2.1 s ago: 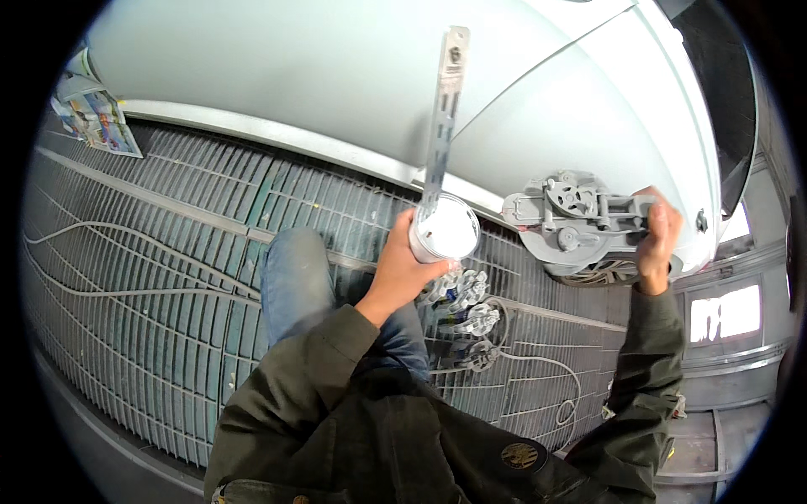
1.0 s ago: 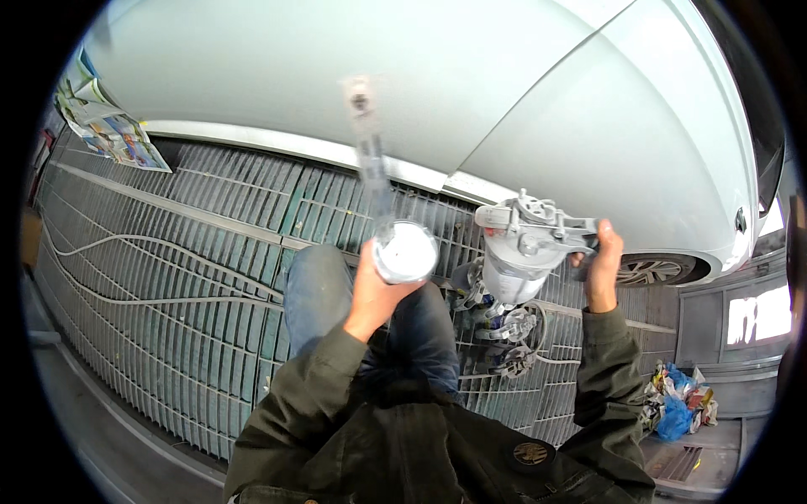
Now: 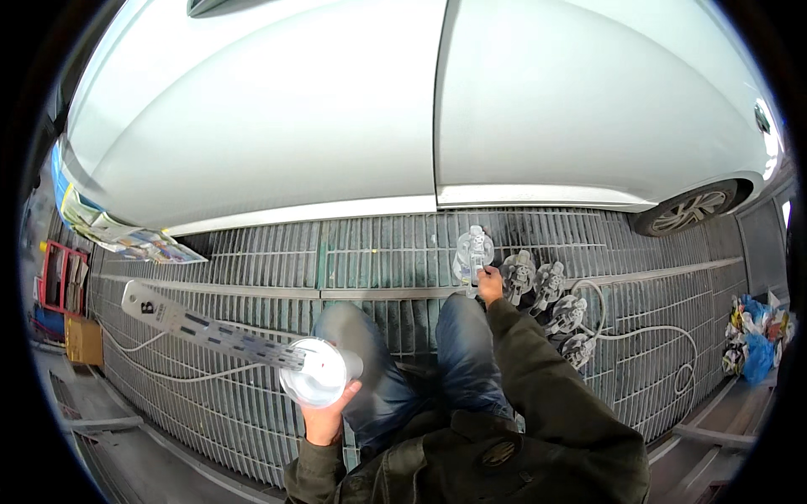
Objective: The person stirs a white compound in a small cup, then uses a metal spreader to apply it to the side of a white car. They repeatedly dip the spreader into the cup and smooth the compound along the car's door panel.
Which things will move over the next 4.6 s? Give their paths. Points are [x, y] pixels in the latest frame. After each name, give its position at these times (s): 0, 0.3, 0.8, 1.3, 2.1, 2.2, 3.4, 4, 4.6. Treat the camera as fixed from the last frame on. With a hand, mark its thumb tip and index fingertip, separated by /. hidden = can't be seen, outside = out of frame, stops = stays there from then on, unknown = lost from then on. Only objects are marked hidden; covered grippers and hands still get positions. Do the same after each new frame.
plastic cup of white paint: [317, 372] [344, 371] [410, 341] [445, 339] [408, 301] [406, 301] [420, 290] [421, 297] [437, 313]
metal mixing stick: [214, 333] [237, 320] [336, 258] [409, 248] [558, 215] [550, 208] [568, 178] [549, 230] [512, 287]
left hand: [359, 387]/[324, 349] [383, 387]/[353, 354] [437, 370]/[410, 326] [460, 369]/[438, 310] [434, 334]/[400, 286] [434, 333]/[399, 286] [443, 321]/[407, 276] [448, 326]/[411, 279] [456, 332]/[420, 295]
right hand: [478, 267]/[484, 267] [486, 274]/[490, 270] [526, 226]/[518, 222] [428, 322]/[437, 298] [542, 235]/[540, 225] [566, 205]/[558, 197] [666, 137]/[648, 156] [561, 228]/[553, 217] [456, 334]/[443, 323]

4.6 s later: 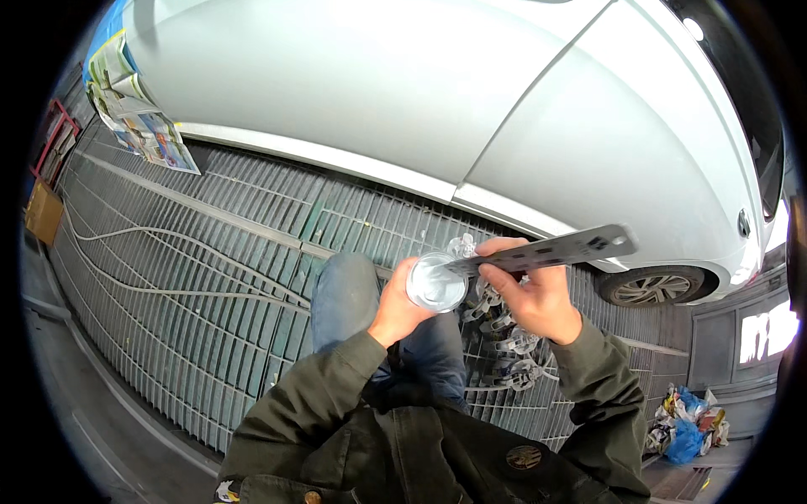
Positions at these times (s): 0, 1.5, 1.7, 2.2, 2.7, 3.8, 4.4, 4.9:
plastic cup of white paint: [436, 282] [420, 278] [416, 277] [425, 281] [426, 277] [433, 280] [432, 276] [451, 324]
metal mixing stick: [536, 255] [477, 290] [481, 289] [501, 268] [516, 238] [505, 268] [526, 257] [555, 222]
left hand: [448, 305]/[426, 262] [438, 300]/[416, 260] [438, 300]/[416, 259] [442, 302]/[419, 259] [436, 300]/[417, 254] [445, 302]/[430, 257] [446, 303]/[426, 262] [424, 365]/[454, 334]
right hand: [477, 284]/[470, 270] [456, 303]/[451, 286] [460, 292]/[452, 280] [469, 285]/[464, 270] [474, 270]/[466, 247] [479, 281]/[475, 258] [484, 279]/[478, 263] [493, 287]/[493, 295]

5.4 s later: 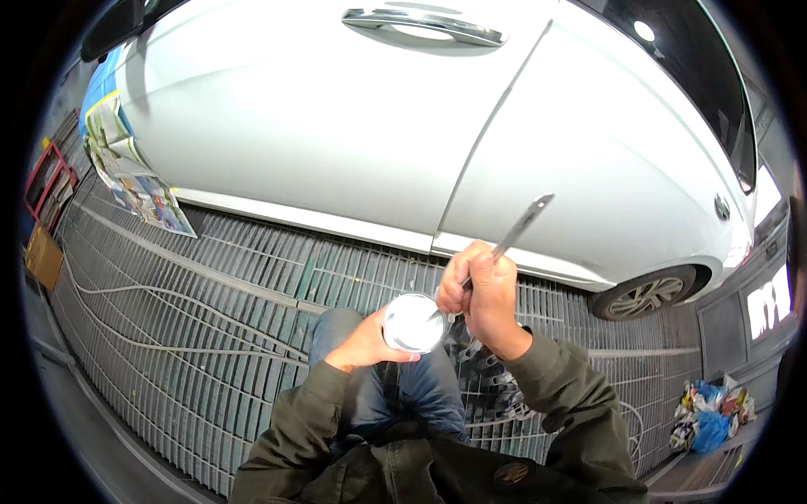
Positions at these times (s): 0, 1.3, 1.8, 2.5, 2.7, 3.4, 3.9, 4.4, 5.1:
plastic cup of white paint: [414, 324] [421, 323] [421, 340] [424, 322] [420, 320] [430, 329] [434, 388] [417, 309] [423, 360]
metal mixing stick: [497, 252] [496, 297] [484, 278] [503, 272] [495, 288] [517, 278] [434, 250] [504, 260] [463, 241]
left hand: [419, 359]/[421, 308] [435, 342]/[406, 302] [429, 361]/[425, 318] [440, 345]/[420, 302] [440, 347]/[419, 304] [443, 357]/[423, 308] [413, 405]/[436, 365] [439, 333]/[413, 295] [411, 401]/[438, 354]
right hand: [481, 250]/[458, 280] [458, 302]/[451, 322] [460, 275]/[451, 316] [511, 275]/[456, 311] [504, 293]/[459, 320] [523, 286]/[471, 322] [472, 247]/[445, 351] [517, 230]/[478, 273] [488, 210]/[456, 304]

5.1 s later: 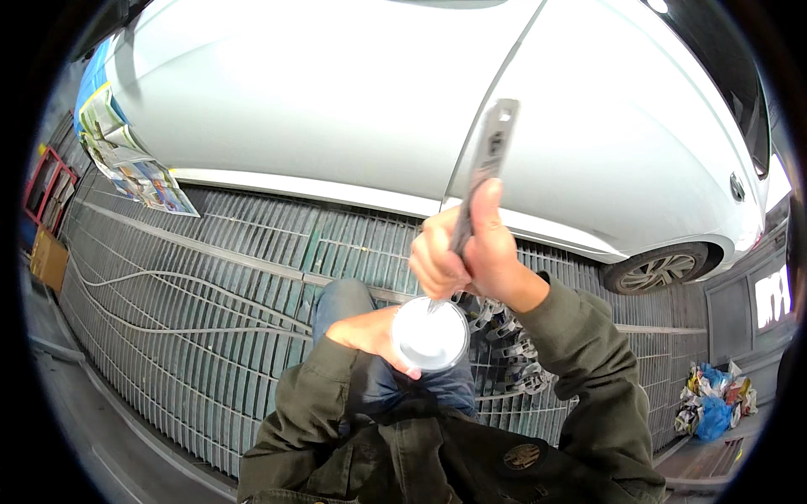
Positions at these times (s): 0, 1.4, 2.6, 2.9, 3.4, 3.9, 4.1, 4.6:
plastic cup of white paint: [430, 334] [426, 294] [443, 329] [430, 309] [427, 296] [427, 296] [443, 306] [430, 309]
metal mixing stick: [474, 202] [512, 270] [479, 276] [485, 198] [504, 270] [515, 275] [538, 235] [523, 218]
left hand: [418, 378]/[446, 327] [443, 315]/[418, 276] [443, 351]/[446, 307] [439, 350]/[441, 295] [446, 314]/[426, 273] [449, 317]/[425, 275] [442, 336]/[431, 287] [438, 356]/[443, 302]
right hand: [502, 167]/[466, 274] [517, 265]/[471, 297] [505, 258]/[459, 316] [495, 182]/[465, 260] [505, 272]/[463, 295] [517, 274]/[468, 301] [564, 244]/[486, 288] [537, 203]/[497, 273]

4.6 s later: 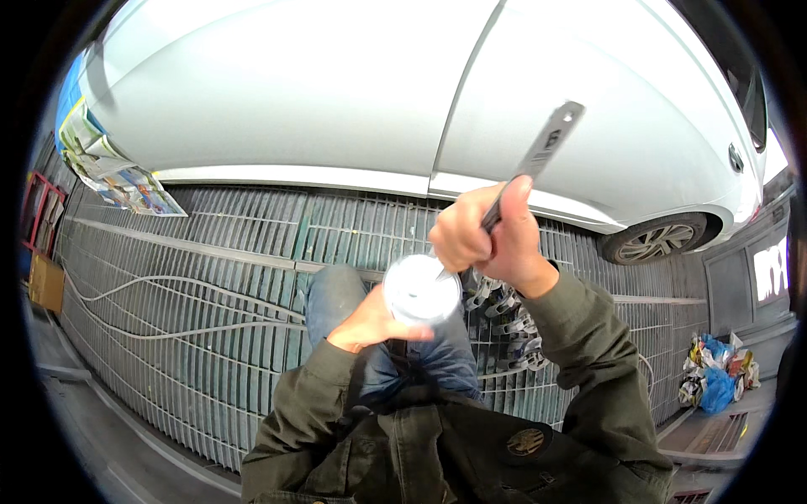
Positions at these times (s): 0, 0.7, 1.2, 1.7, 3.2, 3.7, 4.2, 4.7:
plastic cup of white paint: [422, 291] [422, 275] [422, 274] [437, 331] [439, 325] [415, 279] [415, 275] [463, 178]
metal mixing stick: [514, 189] [534, 234] [545, 237] [433, 165] [481, 178] [495, 266] [506, 242] [520, 89]
left hand: [434, 340]/[436, 283] [442, 295]/[417, 258] [440, 307]/[419, 257] [418, 370]/[448, 313] [426, 368]/[453, 316] [445, 301]/[422, 256] [438, 296]/[414, 257] [475, 211]/[453, 166]
right hand: [529, 171]/[489, 251] [536, 239]/[480, 271] [551, 254]/[486, 283] [466, 132]/[456, 274] [503, 187]/[455, 280] [521, 274]/[457, 289] [517, 232]/[463, 268] [504, 130]/[506, 134]

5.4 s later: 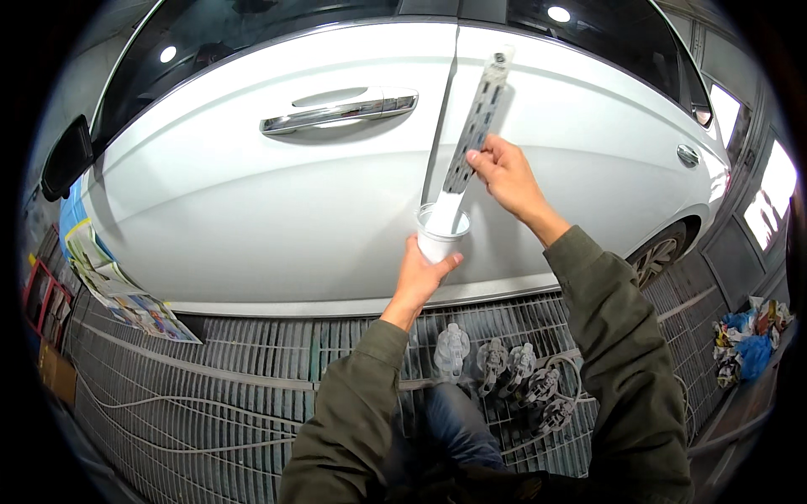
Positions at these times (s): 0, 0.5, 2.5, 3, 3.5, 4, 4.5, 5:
metal mixing stick: [472, 141] [465, 121] [470, 142] [460, 133] [458, 137] [454, 139] [452, 140] [460, 121]
right hand: [464, 165]/[469, 170] [469, 114]/[471, 125] [474, 136]/[480, 146] [468, 108]/[474, 121] [467, 92]/[462, 101] [462, 91]/[457, 99] [462, 91]/[454, 98] [465, 95]/[471, 108]

